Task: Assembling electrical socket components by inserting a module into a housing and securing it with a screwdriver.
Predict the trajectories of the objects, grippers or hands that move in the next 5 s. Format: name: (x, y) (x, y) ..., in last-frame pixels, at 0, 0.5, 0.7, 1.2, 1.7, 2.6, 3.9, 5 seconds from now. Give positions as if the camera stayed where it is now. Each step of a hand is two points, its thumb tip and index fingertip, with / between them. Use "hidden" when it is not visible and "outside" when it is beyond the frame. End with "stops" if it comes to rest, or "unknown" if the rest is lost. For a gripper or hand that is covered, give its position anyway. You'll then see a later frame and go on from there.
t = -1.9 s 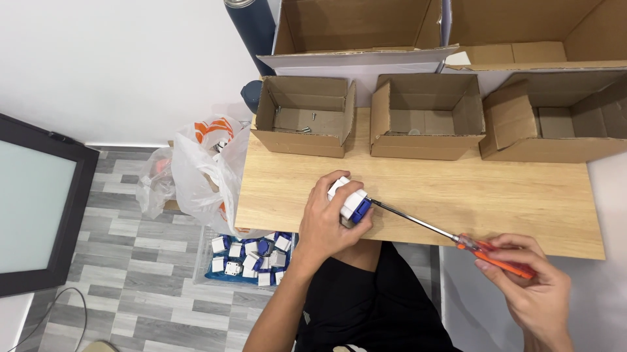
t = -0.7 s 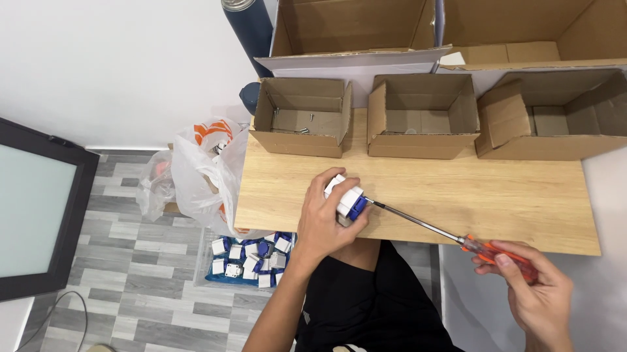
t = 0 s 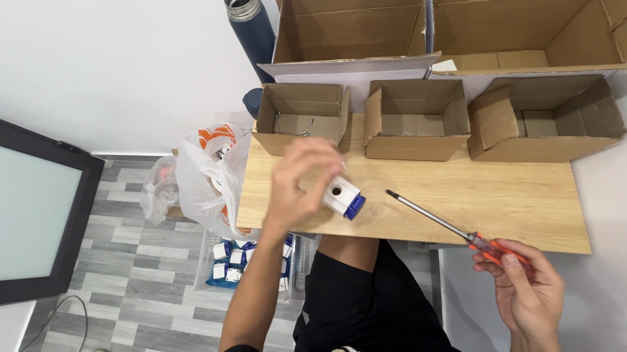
orange-handled screwdriver: (466, 237) (462, 234) (459, 235) (454, 249) (451, 252) (450, 248) (446, 246) (450, 242)
white socket housing: (339, 195) (340, 196) (344, 201) (346, 205) stops
left hand: (338, 165)/(343, 166) (353, 216)/(358, 186) (360, 209)/(361, 188) (357, 184)/(361, 186) (373, 231)/(371, 196) (370, 233)/(367, 200) stops
right hand: (506, 259)/(500, 244) (502, 261)/(498, 243) (501, 261)/(496, 245) (497, 266)/(492, 254) (494, 266)/(489, 253) (488, 252)/(476, 250) (489, 245)/(473, 241) (482, 263)/(486, 255)

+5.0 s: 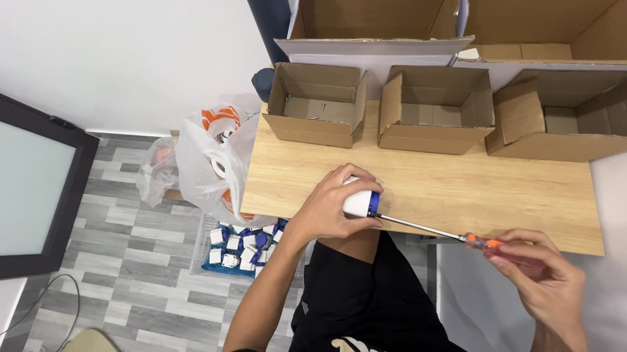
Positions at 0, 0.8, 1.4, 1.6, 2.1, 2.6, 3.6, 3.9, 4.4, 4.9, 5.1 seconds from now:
orange-handled screwdriver: (462, 239) (462, 235) (461, 241) (457, 244) (461, 238) (466, 239) (466, 231) (467, 231) (468, 229) (460, 226) (464, 225)
left hand: (383, 227)/(381, 193) (383, 231)/(382, 196) (379, 226)/(381, 199) (375, 226)/(380, 199) (376, 225)/(378, 197) (378, 222)/(378, 192) (374, 313)/(367, 311) (372, 324)/(361, 309) (374, 311)/(370, 317) (374, 227)/(361, 196) (382, 217)/(372, 175)
right hand: (494, 261)/(500, 253) (489, 263)/(504, 244) (490, 269)/(500, 258) (497, 253)/(486, 250) (493, 264)/(496, 239) (493, 267)/(505, 255) (499, 245)/(504, 236) (500, 245)/(506, 235) (501, 242)/(506, 233) (503, 235)/(499, 230) (506, 238)/(505, 227)

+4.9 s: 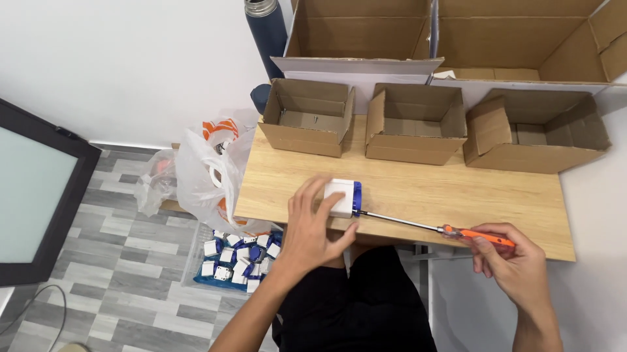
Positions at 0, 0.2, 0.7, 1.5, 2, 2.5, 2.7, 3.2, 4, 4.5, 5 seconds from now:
orange-handled screwdriver: (440, 230) (443, 229) (437, 228) (457, 204) (465, 203) (458, 209) (461, 213) (459, 213) (459, 212) (460, 227) (460, 230)
white socket housing: (339, 198) (341, 196) (341, 191) (339, 189) (336, 186) (343, 188) (350, 182) (356, 179) (357, 182) (355, 188) (356, 191)
blue and black socket module: (358, 198) (359, 198) (355, 193) (353, 195) (353, 195) (359, 189) (369, 180) (374, 177) (375, 178) (374, 185) (376, 189)
left hand: (357, 226)/(345, 196) (365, 218)/(356, 178) (358, 210)/(352, 176) (366, 186)/(375, 183) (332, 118)/(331, 101) (361, 208)/(369, 180) (372, 197)/(371, 172) (375, 164)/(373, 168) (383, 196)/(380, 172) (383, 204)/(382, 181) (381, 209)/(381, 186)
right hand: (479, 238)/(475, 233) (482, 240)/(480, 230) (478, 229)/(466, 229) (501, 219)/(499, 209) (512, 219)/(510, 208) (502, 222)/(501, 212) (507, 222)/(505, 213) (504, 222)/(503, 213) (502, 221)/(500, 213) (505, 228)/(495, 226) (506, 230)/(495, 230)

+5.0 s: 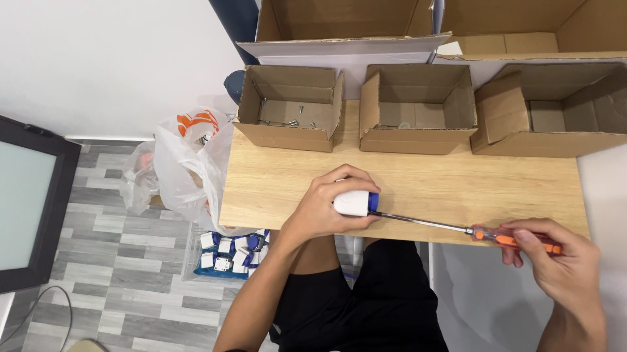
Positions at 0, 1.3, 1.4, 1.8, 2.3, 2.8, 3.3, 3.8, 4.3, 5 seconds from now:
right hand: (520, 232)/(507, 230) (495, 256)/(506, 230) (504, 239)/(497, 219) (510, 240)/(508, 227) (507, 231)/(494, 225) (503, 253)/(515, 250) (505, 247)/(498, 234) (513, 233)/(490, 233) (504, 256)/(520, 240) (514, 249)/(515, 234)

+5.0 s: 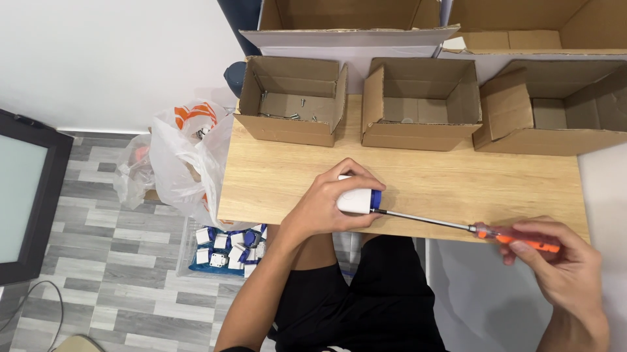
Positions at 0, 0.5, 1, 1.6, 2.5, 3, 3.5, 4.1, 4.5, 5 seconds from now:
orange-handled screwdriver: (471, 229) (469, 235) (476, 232) (479, 235) (482, 233) (479, 224) (482, 208) (450, 195) (437, 188) (432, 187)
left hand: (381, 214)/(385, 190) (380, 215)/(385, 190) (382, 216)/(385, 190) (380, 216)/(383, 190) (384, 217)/(386, 189) (390, 210)/(390, 194) (318, 120)/(321, 118) (380, 225)/(364, 175) (374, 224)/(369, 181) (372, 229)/(369, 182)
right hand: (515, 246)/(516, 231) (520, 234)/(497, 233) (521, 257)/(526, 243) (519, 260)/(525, 244) (522, 253)/(536, 240) (518, 248)/(530, 237) (516, 232)/(532, 223) (476, 217)/(484, 207) (460, 208)/(467, 193) (379, 219)/(378, 185)

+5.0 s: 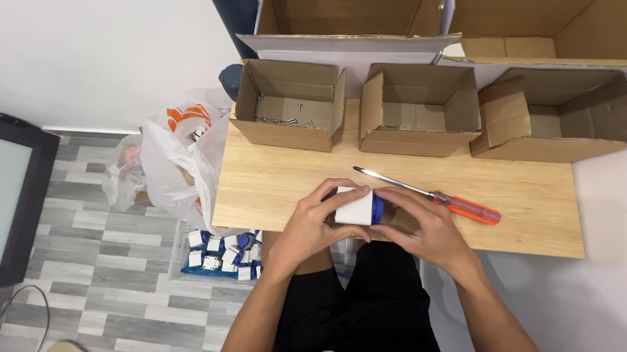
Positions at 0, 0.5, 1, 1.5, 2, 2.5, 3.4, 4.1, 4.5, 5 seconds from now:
orange-handled screwdriver: (430, 195) (430, 195) (430, 195) (430, 195) (430, 195) (430, 195) (430, 195) (430, 196) (510, 213) (513, 227)
white socket housing: (354, 205) (321, 188) stops
blue and black socket module: (377, 208) (394, 211) (407, 212) (406, 207) (405, 207) (402, 205) (394, 205) (373, 206) (376, 207) (384, 210)
left hand: (371, 238)/(368, 190) (348, 212)/(330, 167) (416, 239)/(408, 186) (403, 229)/(401, 183) (404, 229)/(402, 186) (399, 224)/(399, 178) (400, 225)/(392, 181) (355, 190)/(385, 184) (385, 225)/(381, 179) (386, 227)/(392, 191)
right hand: (377, 226)/(377, 192) (394, 231)/(401, 191) (409, 235)/(418, 188) (414, 224)/(417, 184) (412, 222)/(417, 183) (410, 224)/(418, 180) (404, 233)/(412, 186) (464, 216)/(464, 207) (591, 230)/(576, 211) (600, 230)/(579, 211)

